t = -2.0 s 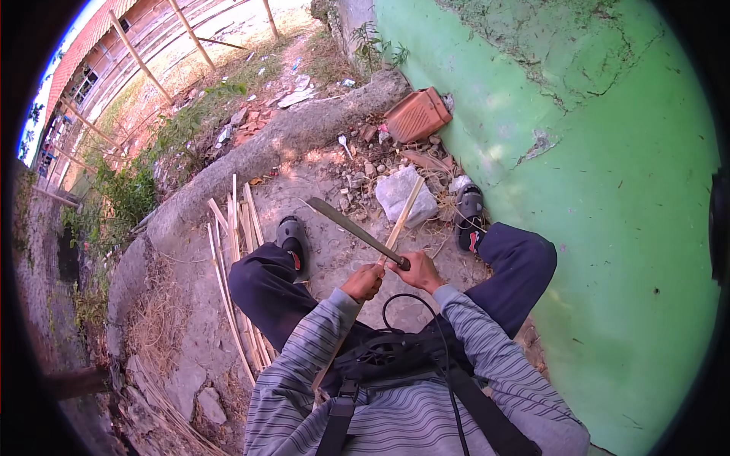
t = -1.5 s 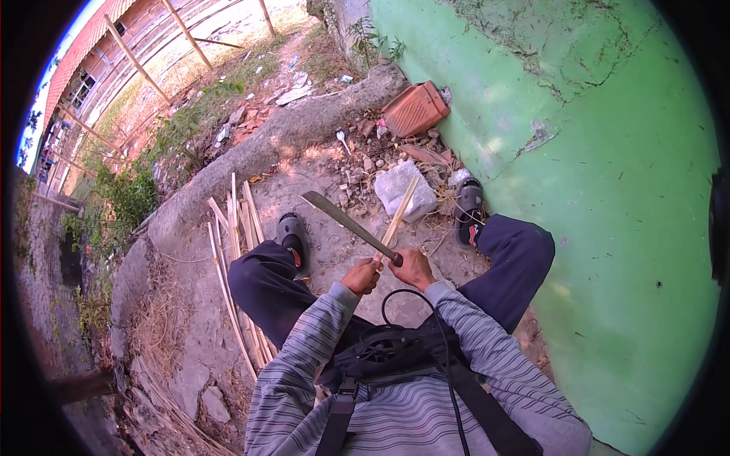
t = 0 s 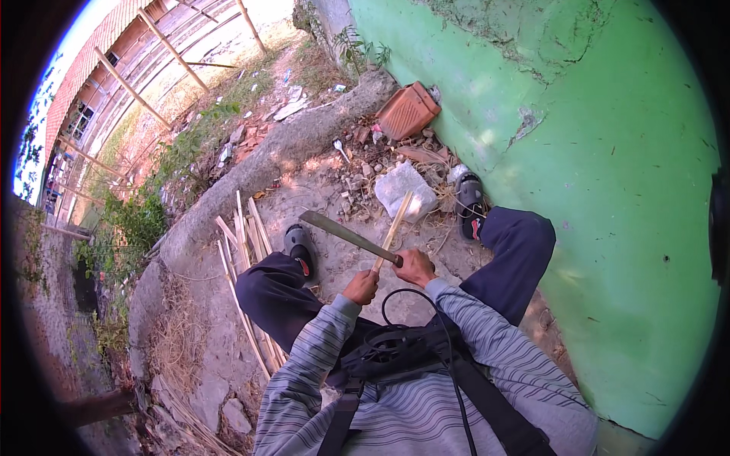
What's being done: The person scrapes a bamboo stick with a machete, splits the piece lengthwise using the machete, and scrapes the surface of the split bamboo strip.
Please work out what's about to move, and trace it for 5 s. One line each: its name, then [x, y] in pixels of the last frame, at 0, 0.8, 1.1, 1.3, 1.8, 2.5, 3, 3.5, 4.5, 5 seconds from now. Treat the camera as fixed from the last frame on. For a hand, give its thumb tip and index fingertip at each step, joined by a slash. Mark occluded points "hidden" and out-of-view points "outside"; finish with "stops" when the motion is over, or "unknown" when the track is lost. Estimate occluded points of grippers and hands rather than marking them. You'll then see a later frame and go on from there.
machete: [354, 238] [359, 231] [372, 213] [359, 231] [378, 211] [376, 215] [384, 211] [393, 213] [428, 172] [379, 201]
long bamboo strip: [374, 271] [374, 270] [375, 275] [372, 277] [369, 289] [360, 301] [359, 308] [341, 303] [258, 286] [264, 254]
left hand: [377, 269]/[377, 282] [377, 269]/[375, 283] [378, 275]/[376, 289] [376, 280]/[372, 293] [373, 305]/[368, 306] [360, 305]/[355, 320] [358, 312]/[354, 328] [340, 310]/[339, 327] [322, 272]/[318, 261] [361, 241]/[357, 243]
right hand: [393, 264]/[397, 261] [395, 261]/[399, 259] [404, 250]/[409, 249] [397, 259]/[402, 258] [405, 248]/[410, 248] [405, 248]/[411, 247] [411, 245]/[415, 243] [398, 248]/[407, 250] [411, 216]/[408, 211] [377, 244]/[371, 239]

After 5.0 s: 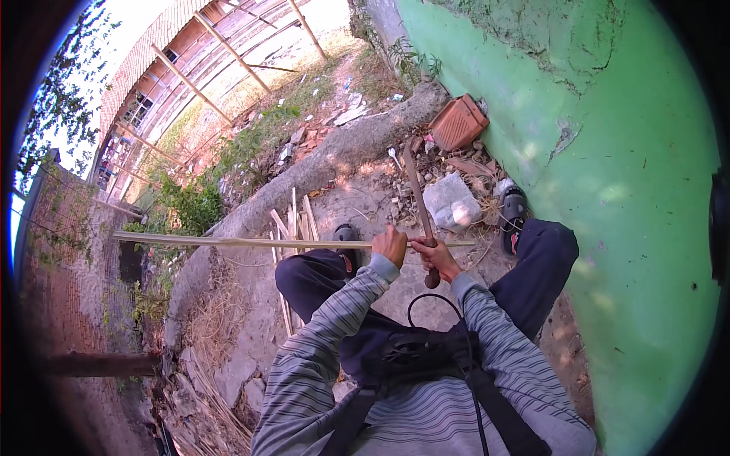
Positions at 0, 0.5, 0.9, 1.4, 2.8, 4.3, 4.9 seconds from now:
machete: [420, 205] [431, 219] [426, 222] [426, 210] [372, 218] [349, 243] [352, 242]
long bamboo strip: [308, 244] [284, 206] [270, 240] [267, 259] [280, 263] [303, 281] [302, 287]
left hand: [399, 242]/[396, 243] [432, 307]/[438, 294] [296, 262]/[291, 226] [249, 246]/[285, 255] [300, 269]/[312, 235] [309, 259]/[332, 266] [309, 264]/[333, 271]
right hand: [414, 246]/[410, 241] [422, 247]/[423, 250] [419, 250]/[423, 255] [417, 238]/[415, 239] [382, 269]/[389, 269] [383, 292]/[388, 287] [385, 289]/[391, 285]

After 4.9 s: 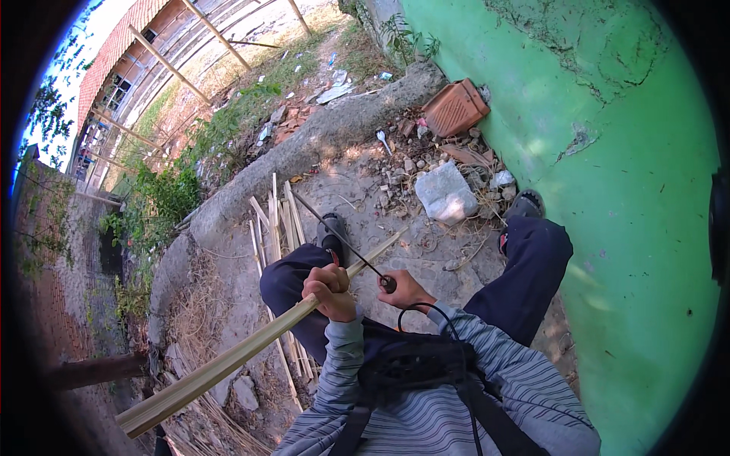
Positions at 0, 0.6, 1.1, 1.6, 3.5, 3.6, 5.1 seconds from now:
machete: [344, 243] [369, 231] [357, 240] [364, 234] [367, 237] [365, 237] [381, 239]
right hand: [382, 295]/[388, 290] [389, 281]/[397, 278] [387, 286]/[393, 281] [389, 281]/[395, 278] [387, 285]/[395, 283] [386, 286]/[393, 283] [397, 285]/[403, 283]

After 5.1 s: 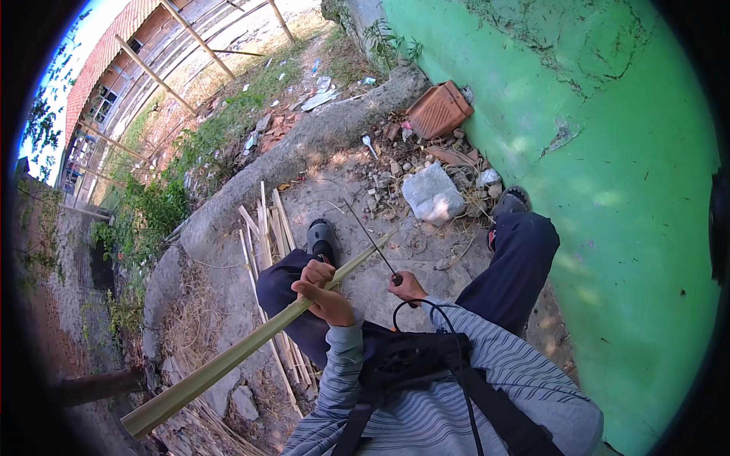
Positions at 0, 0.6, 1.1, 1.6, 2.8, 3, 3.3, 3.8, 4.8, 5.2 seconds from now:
machete: [372, 242] [362, 229] [343, 239] [336, 242] [347, 242] [360, 240] [347, 240] [342, 243] [346, 243] [390, 249]
long bamboo strip: [292, 311] [263, 269] [272, 277] [275, 288] [277, 295] stops
left hand: [290, 285]/[321, 286] [266, 250]/[297, 254] [289, 280]/[311, 255] [291, 290]/[311, 266] stops
right hand: [390, 286]/[395, 284] [374, 276]/[382, 280] [372, 272]/[370, 291] [367, 278]/[371, 295] [377, 273]/[381, 292] [380, 270]/[385, 291] [375, 273]/[380, 292] [376, 274]/[382, 292] [378, 273]/[385, 291] [392, 267]/[402, 284]

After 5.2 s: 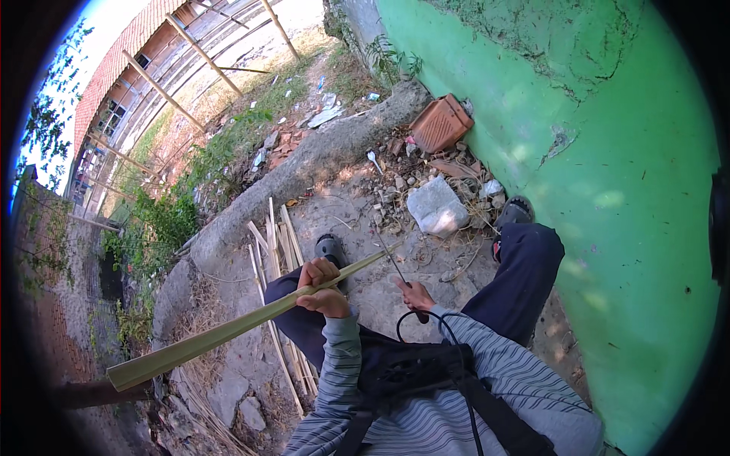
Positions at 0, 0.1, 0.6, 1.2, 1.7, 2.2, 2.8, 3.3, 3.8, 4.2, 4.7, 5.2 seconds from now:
machete: [394, 262] [395, 256] [376, 242] [387, 238] [372, 246] [372, 252] [370, 256] [378, 262] [382, 260] [363, 258] [364, 263] [358, 266]
long bamboo strip: [279, 306] [276, 299] [279, 277] [274, 269] [284, 260] [280, 267] [276, 276] [276, 285] [274, 286] [279, 299] [281, 306] [280, 312]
left hand: [294, 303]/[316, 282] [290, 297]/[313, 277] [320, 258]/[322, 252] [362, 254]/[349, 263] [350, 263]/[350, 262] [346, 261]/[345, 260] [343, 267]/[341, 265] [338, 274]/[337, 272] [342, 275]/[341, 274] [331, 276]/[337, 295] [319, 279]/[335, 300] [318, 284]/[334, 304]
right hand: [396, 279]/[406, 296] [394, 285]/[407, 295] [382, 284]/[393, 290] [388, 283]/[398, 287] [380, 301]/[387, 298] [385, 304]/[391, 302] [390, 308]/[397, 307] [392, 308]/[399, 308] [396, 304]/[402, 306] [389, 309]/[397, 305] stops

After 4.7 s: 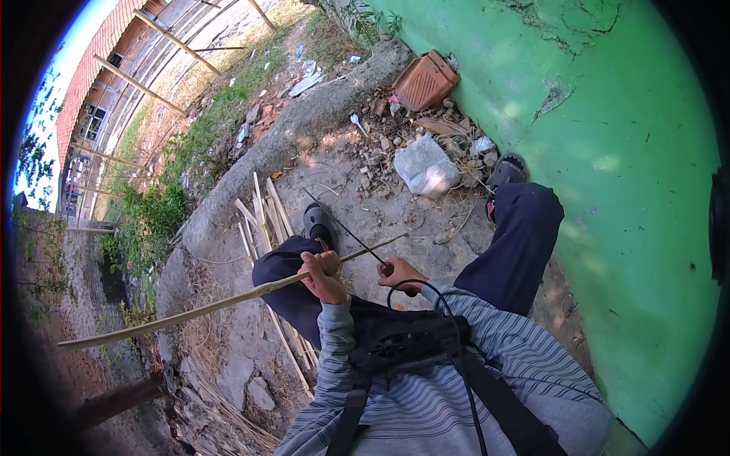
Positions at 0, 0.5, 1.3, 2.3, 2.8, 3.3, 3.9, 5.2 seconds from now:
machete: [350, 233] [344, 236] [365, 232] [379, 233] [383, 225] [369, 219] [392, 220] [337, 237]
long bamboo strip: [265, 288] [264, 295] [263, 293] [260, 287] [255, 289] [242, 305] [230, 306] [280, 306]
left hand: [300, 256]/[319, 277] [299, 262]/[319, 280] [300, 259]/[319, 279] [288, 256]/[309, 277] [253, 267]/[278, 289] [224, 287]/[252, 308] [185, 302]/[212, 324] [332, 267]/[331, 279]
right hand: [378, 282]/[388, 279] [379, 282]/[388, 279] [387, 276]/[395, 274] [400, 274]/[405, 273] [397, 266]/[404, 266] [391, 265]/[398, 261] [404, 263]/[411, 260] [376, 283]/[383, 278]

